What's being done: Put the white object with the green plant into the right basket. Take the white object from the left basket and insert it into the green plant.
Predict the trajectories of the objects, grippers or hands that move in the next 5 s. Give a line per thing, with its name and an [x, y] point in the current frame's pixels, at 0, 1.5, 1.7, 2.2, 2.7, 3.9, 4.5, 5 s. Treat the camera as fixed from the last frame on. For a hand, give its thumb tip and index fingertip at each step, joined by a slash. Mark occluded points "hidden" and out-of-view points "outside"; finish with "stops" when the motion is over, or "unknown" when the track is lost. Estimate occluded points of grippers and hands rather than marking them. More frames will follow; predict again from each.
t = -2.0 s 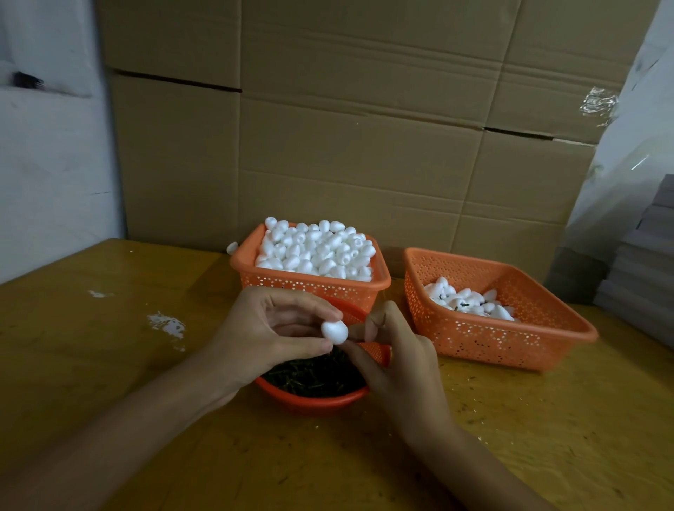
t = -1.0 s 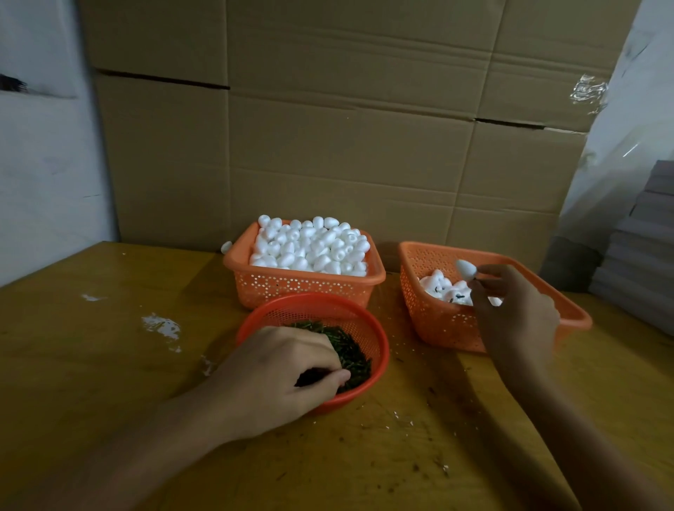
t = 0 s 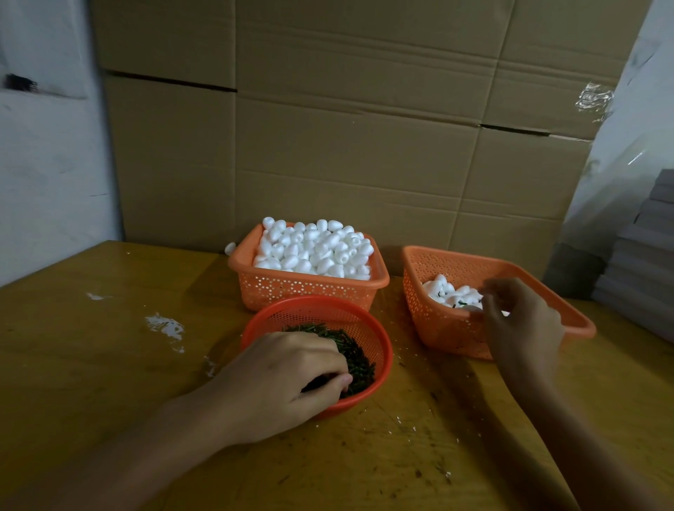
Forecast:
white foam egg-shaped bud: hidden hidden hidden hidden hidden [314, 307] [305, 307] [303, 296]
left hand: [351, 371]/[343, 387] [293, 274]/[288, 260] [281, 288]/[296, 278] [295, 286]/[296, 268] [289, 276]/[304, 263] [315, 323]/[303, 304] [315, 318]/[322, 287] [303, 304]/[310, 279]
right hand: [491, 292]/[487, 281] [327, 350]/[319, 379] [327, 349]/[321, 379] [324, 349]/[321, 380] [325, 350]/[322, 382] [342, 333]/[351, 336] [344, 325]/[343, 311] [346, 325]/[345, 320]

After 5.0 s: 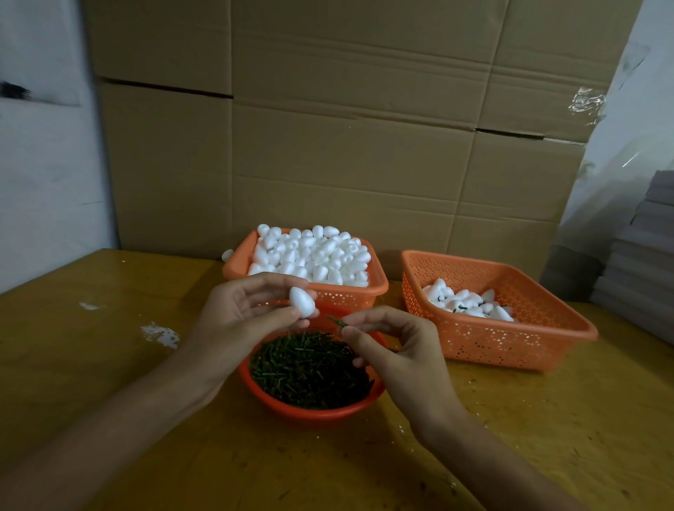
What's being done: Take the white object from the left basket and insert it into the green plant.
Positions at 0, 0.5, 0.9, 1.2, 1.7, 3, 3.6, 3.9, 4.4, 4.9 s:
white foam egg-shaped bud: [302, 302] [303, 313] [303, 312] [302, 311] [303, 316] [303, 319] [308, 323] [309, 316] [304, 307] [305, 309]
left hand: [303, 310]/[309, 285] [304, 332]/[303, 290] [310, 328]/[301, 282] [308, 325]/[302, 283] [308, 331]/[304, 287] [309, 341]/[305, 301] [313, 342]/[309, 305] [317, 332]/[313, 293] [313, 314]/[307, 288] [307, 315]/[299, 298]
right hand: [346, 331]/[345, 326] [346, 330]/[345, 328] [348, 330]/[349, 329] [350, 332]/[356, 333] [343, 338]/[352, 338] [340, 338]/[350, 335] [343, 337]/[350, 328] [346, 335]/[348, 326] [339, 337]/[345, 335] [337, 337]/[338, 333]

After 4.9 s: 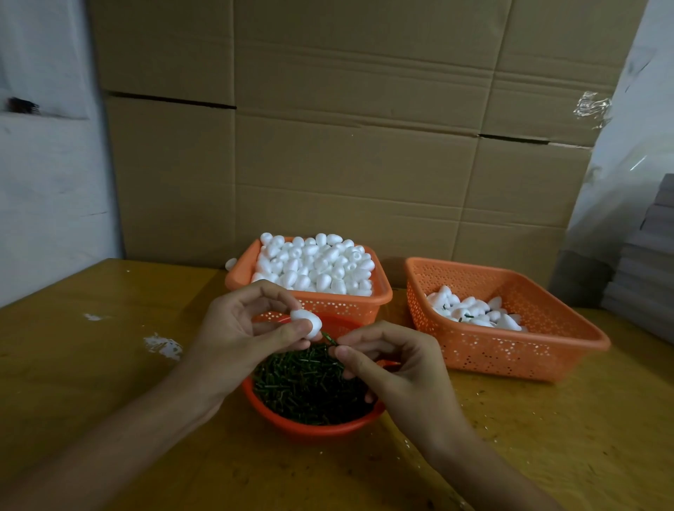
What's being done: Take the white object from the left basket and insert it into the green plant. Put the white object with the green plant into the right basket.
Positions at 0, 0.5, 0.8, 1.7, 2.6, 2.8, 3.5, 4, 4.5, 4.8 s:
white foam egg-shaped bud: [306, 322] [317, 342] [320, 343] [327, 369] [428, 267] [488, 263] hidden hidden hidden hidden
small green plant stem: [330, 339] [331, 357] hidden hidden hidden hidden hidden hidden hidden hidden
left hand: [309, 329]/[301, 311] [325, 352]/[313, 327] [327, 361]/[318, 317] [325, 382]/[339, 334] [335, 377]/[330, 402] [328, 374]/[321, 408] [314, 376]/[309, 405] [320, 318]/[318, 339] [304, 281]/[294, 255] [299, 291]/[307, 276]
right hand: [340, 350]/[340, 347] [332, 358]/[342, 356] [328, 363]/[355, 351] [324, 372]/[349, 355] [423, 290]/[441, 293] [487, 285]/[497, 280] [313, 384]/[323, 400] [313, 392]/[320, 402] [313, 391]/[312, 397] [315, 392]/[316, 397]

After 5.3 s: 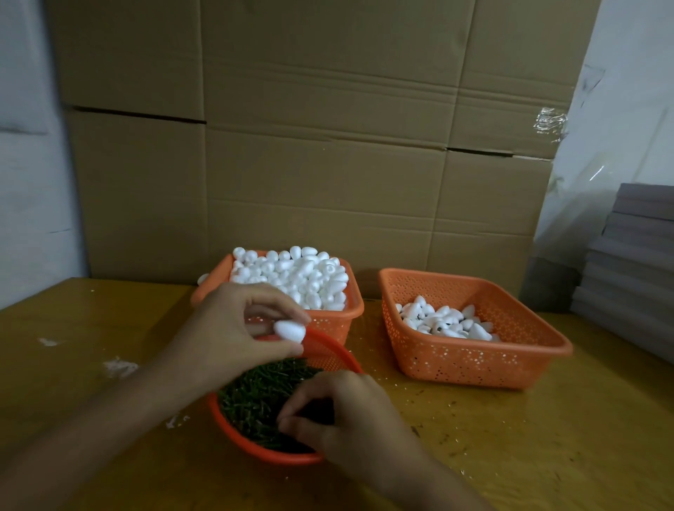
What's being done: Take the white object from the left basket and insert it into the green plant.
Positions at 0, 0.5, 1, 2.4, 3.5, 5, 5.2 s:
white foam egg-shaped bud: [290, 331] [269, 361] [270, 365] [272, 375] [271, 375] [272, 366] [264, 357]
small green plant stem: hidden [302, 365] [289, 377] [286, 383] hidden hidden hidden
left hand: [303, 355]/[307, 322] [279, 383]/[284, 351] [277, 388]/[279, 355] [274, 390]/[279, 372] [264, 387]/[286, 367] [278, 386]/[287, 350] [283, 375]/[268, 350]
right hand: [282, 418]/[279, 414] [308, 375]/[316, 368] [298, 386]/[291, 372] [296, 387]/[285, 370] [296, 399]/[287, 383] [290, 390]/[284, 391] [294, 387]/[292, 390]

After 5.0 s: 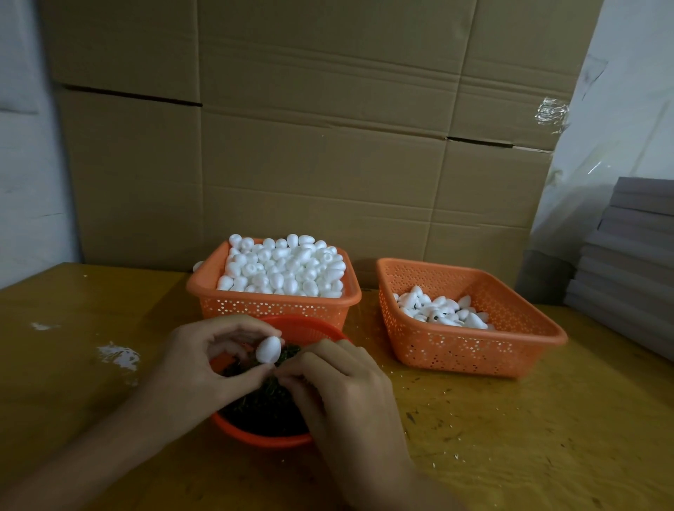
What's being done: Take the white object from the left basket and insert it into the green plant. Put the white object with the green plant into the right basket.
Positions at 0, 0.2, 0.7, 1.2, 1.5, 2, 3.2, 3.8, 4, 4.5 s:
white foam egg-shaped bud: [269, 350] [260, 341] [265, 347] [267, 358] [269, 360] [277, 372] [402, 274] [476, 318] hidden hidden
left hand: [275, 370]/[285, 334] [280, 359]/[265, 334] [274, 353]/[275, 338] [285, 367]/[274, 349] [283, 371]/[283, 339] [292, 391]/[288, 355] [288, 362]/[289, 385] [280, 365]/[275, 398] [279, 366]/[275, 397] [262, 371]/[269, 374]
right hand: [287, 374]/[281, 375] [291, 371]/[288, 374] [297, 372]/[297, 371] [289, 375]/[291, 378] [284, 381]/[299, 373] [285, 389]/[305, 363] [392, 294]/[413, 280] [494, 310]/[484, 300] [459, 303]/[454, 288] [308, 358]/[298, 383]

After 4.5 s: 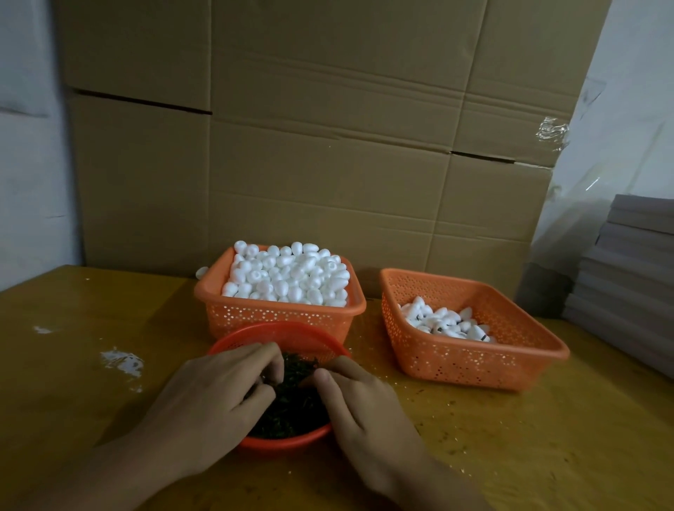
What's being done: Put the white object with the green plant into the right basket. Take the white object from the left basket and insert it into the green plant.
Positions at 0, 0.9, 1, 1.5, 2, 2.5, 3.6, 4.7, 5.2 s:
white foam egg-shaped bud: hidden hidden hidden hidden hidden [311, 303] [307, 363] [307, 367] [304, 372]

